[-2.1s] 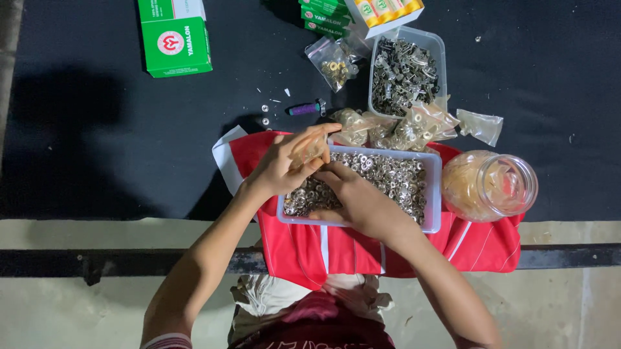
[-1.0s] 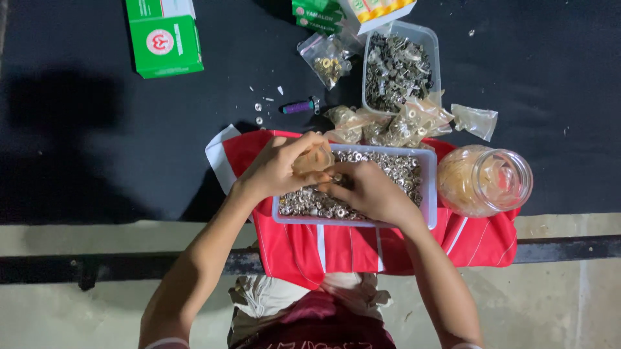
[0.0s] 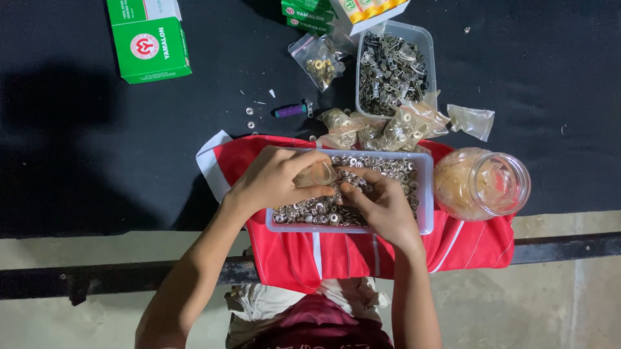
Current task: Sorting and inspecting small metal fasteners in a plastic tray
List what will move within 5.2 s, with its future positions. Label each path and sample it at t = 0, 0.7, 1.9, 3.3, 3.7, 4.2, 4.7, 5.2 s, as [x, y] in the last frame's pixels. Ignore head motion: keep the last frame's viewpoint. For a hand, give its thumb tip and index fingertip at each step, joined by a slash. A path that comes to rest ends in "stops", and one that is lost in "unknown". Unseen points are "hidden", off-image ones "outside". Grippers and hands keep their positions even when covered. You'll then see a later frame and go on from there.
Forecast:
small clear plastic zip bag: [315, 174] [314, 171] [315, 166] [310, 166] [311, 176] [313, 165] [309, 162] [309, 161]
left hand: [333, 192]/[327, 164] [330, 184]/[327, 162] [324, 177]/[327, 159] [325, 181]/[325, 156] [332, 200]/[327, 162] [326, 182]/[325, 160] [321, 175]/[323, 152] [320, 174]/[323, 155]
right hand: [342, 187]/[336, 170] [334, 192]/[329, 178] [369, 184]/[345, 176] [322, 188]/[323, 176] [344, 167]/[340, 164] [358, 165]/[351, 158] [321, 181]/[325, 169] [342, 200]/[337, 183]

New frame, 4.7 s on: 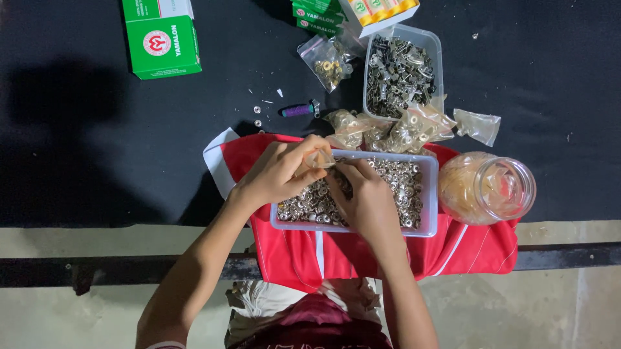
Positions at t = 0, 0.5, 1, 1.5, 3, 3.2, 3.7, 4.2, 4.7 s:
right hand: [328, 180]/[332, 169] [349, 199]/[344, 182] [337, 191]/[352, 195] [347, 238]/[343, 229] [371, 197]/[367, 177] [365, 188]/[352, 175] [322, 217]/[350, 180] [340, 197]/[352, 173] [351, 193]/[355, 164]

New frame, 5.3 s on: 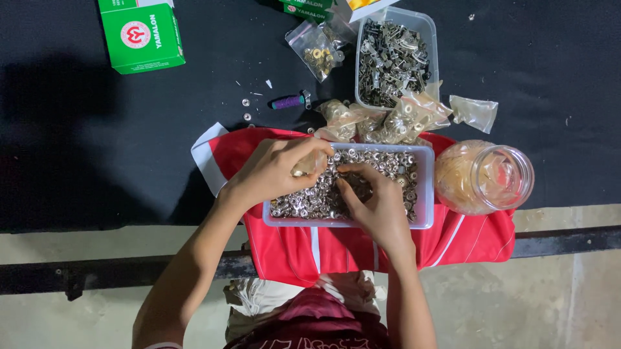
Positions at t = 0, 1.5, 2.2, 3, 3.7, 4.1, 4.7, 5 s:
small clear plastic zip bag: [310, 165] hidden [307, 167] [315, 178] [312, 162] [313, 172] [314, 171] [320, 177]
left hand: [316, 172]/[329, 152] [337, 186]/[340, 181] [329, 169]/[332, 159] [330, 170]/[337, 170] [324, 161]/[334, 156] [331, 174]/[334, 167] [334, 183]/[337, 164] [337, 203]/[333, 170]
right hand: [339, 185]/[337, 171] [338, 194]/[340, 183] [363, 173]/[364, 159] [352, 174]/[349, 171] [329, 182]/[327, 170] [350, 170]/[345, 168] [342, 179]/[341, 172] [346, 180]/[347, 175]

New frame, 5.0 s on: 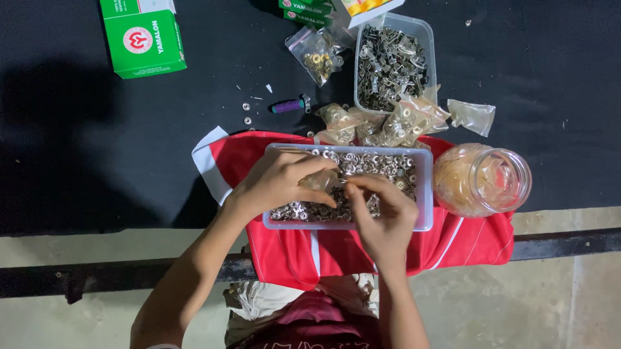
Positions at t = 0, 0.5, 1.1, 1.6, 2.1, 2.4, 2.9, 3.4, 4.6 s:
small clear plastic zip bag: [320, 180] [319, 177] [297, 150] [300, 154] [299, 154] [307, 158] [302, 152] [301, 149] [312, 150]
left hand: [337, 206]/[333, 173] [331, 220]/[330, 174] [315, 173]/[318, 144] [315, 165]/[312, 147] [307, 160]/[306, 136] [302, 147]/[330, 132] [284, 136]/[318, 122] [286, 136]/[319, 121] [305, 140]/[325, 124]
right hand: [346, 183]/[347, 178] [334, 193]/[328, 186] [340, 206]/[341, 188] [336, 193]/[336, 186] [359, 174]/[354, 162] [350, 177]/[348, 163] [317, 191]/[332, 159] [379, 185]/[378, 164] [318, 185]/[319, 172]

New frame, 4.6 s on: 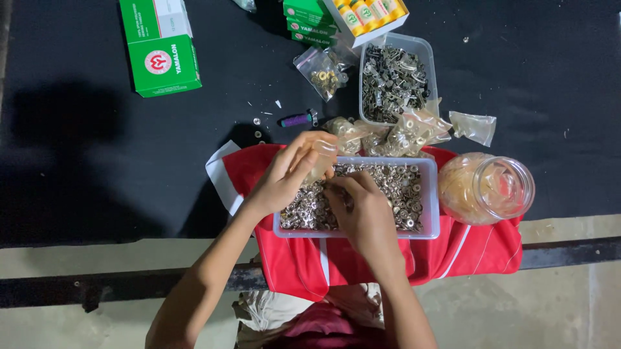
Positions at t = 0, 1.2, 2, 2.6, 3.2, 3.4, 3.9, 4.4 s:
small clear plastic zip bag: [321, 160] [317, 159] [329, 166] [332, 180] [330, 165] stops
left hand: [314, 150]/[333, 135] [308, 150]/[330, 135] [324, 161]/[342, 150] [347, 192]/[348, 157] [336, 169]/[344, 153] [337, 170]/[345, 152] [338, 173]/[345, 153] [341, 177]/[347, 162]
right hand: [326, 194]/[327, 182] [310, 222]/[342, 173] [342, 192]/[341, 177] [347, 201]/[348, 169] [345, 188]/[347, 175] [347, 183]/[350, 175] stops

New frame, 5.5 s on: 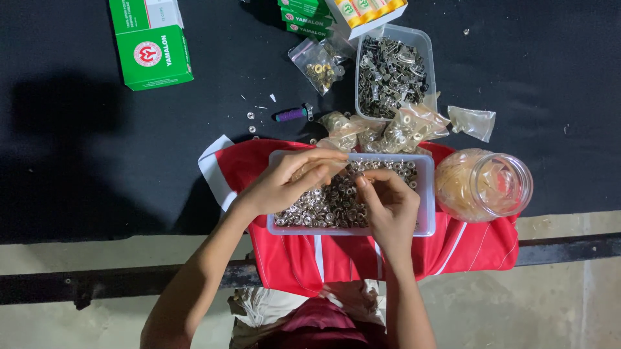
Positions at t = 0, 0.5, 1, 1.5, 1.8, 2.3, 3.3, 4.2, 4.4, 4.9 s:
small clear plastic zip bag: [325, 170] [323, 181] [312, 162] [293, 152] [307, 156] [309, 157] [313, 153] [336, 173] [330, 177] [334, 171]
left hand: [331, 169]/[349, 157] [344, 195]/[349, 176] [331, 166]/[340, 153] [281, 130]/[302, 120] [301, 152]/[317, 130] [308, 154]/[329, 132] [312, 147]/[326, 133] [334, 180]/[343, 174] [324, 179]/[335, 167] [331, 181]/[339, 172]
right hand: [360, 178]/[359, 176] [350, 184]/[354, 184] [355, 182]/[347, 170] [352, 189]/[336, 178] [348, 196]/[351, 179] [344, 190]/[353, 172] [329, 188]/[331, 164] [412, 193]/[406, 182] [416, 194]/[406, 171] [384, 192]/[380, 183]

